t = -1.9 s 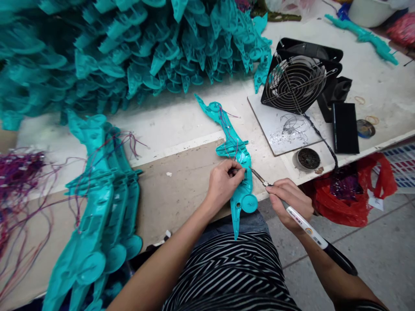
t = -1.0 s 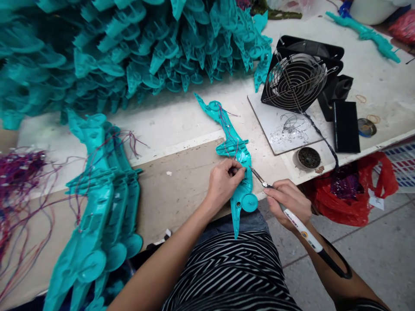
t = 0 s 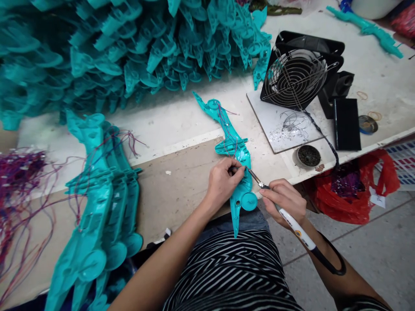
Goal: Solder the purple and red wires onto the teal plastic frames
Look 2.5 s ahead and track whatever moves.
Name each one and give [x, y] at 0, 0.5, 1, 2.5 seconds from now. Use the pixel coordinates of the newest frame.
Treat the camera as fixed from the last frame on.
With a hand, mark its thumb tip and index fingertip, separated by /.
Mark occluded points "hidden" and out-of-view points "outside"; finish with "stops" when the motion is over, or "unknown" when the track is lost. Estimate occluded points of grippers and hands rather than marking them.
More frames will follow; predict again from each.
white-handled soldering iron: [290, 221] [293, 219] [294, 213] [280, 191]
teal plastic frame: [235, 154] [235, 154] [235, 151] [213, 162]
purple and red wire: [224, 124] [224, 123] [226, 123] [212, 136]
left hand: [242, 168]/[241, 170] [242, 168]/[241, 171] [241, 169]/[241, 171] [206, 185]/[209, 186]
right hand: [266, 196]/[259, 193] [269, 194]/[261, 189] [271, 190]/[264, 184] [263, 174]/[256, 170]

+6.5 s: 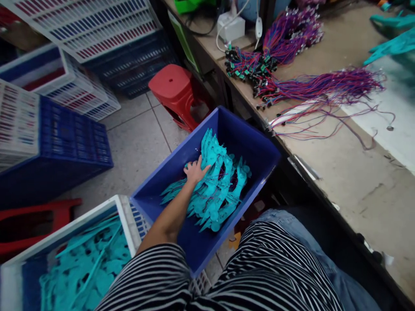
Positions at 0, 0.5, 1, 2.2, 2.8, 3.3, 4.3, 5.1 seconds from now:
stack of wired teal frames: [211, 186] [300, 213] stops

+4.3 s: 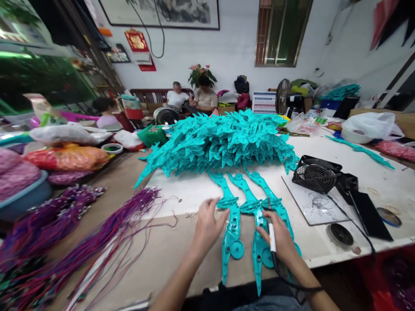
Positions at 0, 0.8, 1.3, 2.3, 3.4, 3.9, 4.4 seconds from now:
white-handled soldering iron: [271, 233] [296, 223] [295, 230] [286, 222] [271, 235] [280, 229] [266, 209]
teal plastic frame: [278, 210] [280, 211] [278, 209] [272, 200] [272, 204] stops
teal plastic frame: hidden [220, 144] [204, 221] [211, 214] [208, 216] stops
purple and red wire: hidden hidden hidden hidden [112, 251] [80, 181] [88, 182]
left hand: [226, 207]/[224, 196] [199, 185]/[201, 172] [185, 280]/[191, 263] [231, 268]/[229, 242] [121, 236]/[124, 240] [101, 160]/[100, 168] [113, 157]/[108, 165]
right hand: [260, 224]/[261, 214] [283, 217]/[285, 209] [280, 222]/[285, 214] [268, 217]/[273, 206] [255, 232]/[262, 219] [262, 221]/[269, 211] [246, 199]/[257, 190]

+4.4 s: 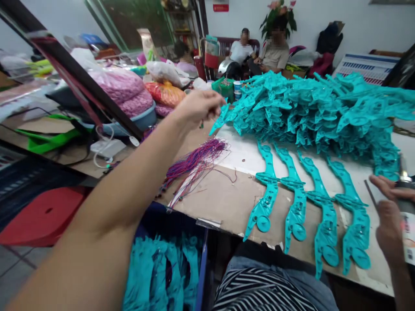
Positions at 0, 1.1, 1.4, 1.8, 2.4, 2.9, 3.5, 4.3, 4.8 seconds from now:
white-handled soldering iron: [407, 220] [281, 168] [323, 193] [337, 243] [321, 238] [318, 238] [322, 239] outside outside
purple and red wire: [207, 117] [260, 174] [263, 171] [273, 170] [275, 169] [275, 169] [275, 169] [287, 169] [287, 170]
left hand: [229, 97]/[224, 104] [270, 195]/[266, 198] [268, 191]/[264, 193] [270, 198]/[266, 200] [269, 196]/[268, 197] [269, 196]/[268, 197] [269, 196]/[268, 197] [285, 199]/[277, 200] [275, 192]/[272, 193]
right hand: [369, 195]/[384, 190] [272, 161]/[269, 162] [296, 177]/[289, 172] [307, 218]/[302, 213] [295, 216]/[290, 208] [292, 217]/[288, 209] [297, 218]/[293, 209] outside outside

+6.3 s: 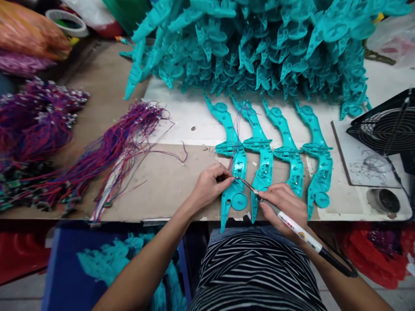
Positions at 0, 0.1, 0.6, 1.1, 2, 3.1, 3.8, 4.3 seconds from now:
white-handled soldering iron: [292, 225] [290, 225] [290, 227] [288, 226] [295, 226] [296, 193] [285, 190] [290, 187]
teal plastic frame: [235, 154] [235, 154] [235, 154] [235, 154] [235, 154] [224, 155] stops
purple and red wire: [237, 134] [236, 135] [237, 135] [237, 134] [236, 136] [216, 160] [221, 154] [221, 143]
left hand: [232, 177]/[232, 181] [232, 178]/[233, 181] [232, 177]/[232, 181] [232, 177]/[232, 181] [231, 177]/[231, 181] [219, 179]/[220, 183] [236, 118]/[232, 115] [219, 109]/[217, 111]
right hand: [262, 202]/[255, 196] [260, 202]/[253, 196] [260, 202]/[253, 197] [260, 202]/[254, 196] [267, 201]/[260, 194] [280, 176]/[282, 160] [268, 176]/[267, 160] [272, 172]/[273, 157]

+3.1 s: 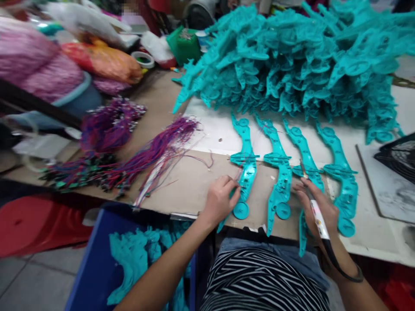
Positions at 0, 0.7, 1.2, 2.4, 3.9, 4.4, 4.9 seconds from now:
white-handled soldering iron: [316, 212] [304, 207] [310, 205] [291, 210] hidden hidden [328, 208]
teal plastic frame: [246, 166] [249, 166] [247, 166] [235, 166] stops
purple and red wire: [240, 169] [245, 164] [245, 155] [233, 159] [223, 175] stops
left hand: [240, 186]/[241, 190] [261, 134]/[256, 131] [246, 126]/[244, 127] [250, 121]/[251, 125] [161, 183]/[162, 186] [170, 185]/[173, 186] [163, 176]/[171, 171]
right hand: [299, 193]/[303, 177] [287, 190]/[288, 176] [292, 187]/[293, 173] [280, 195]/[278, 183] unknown

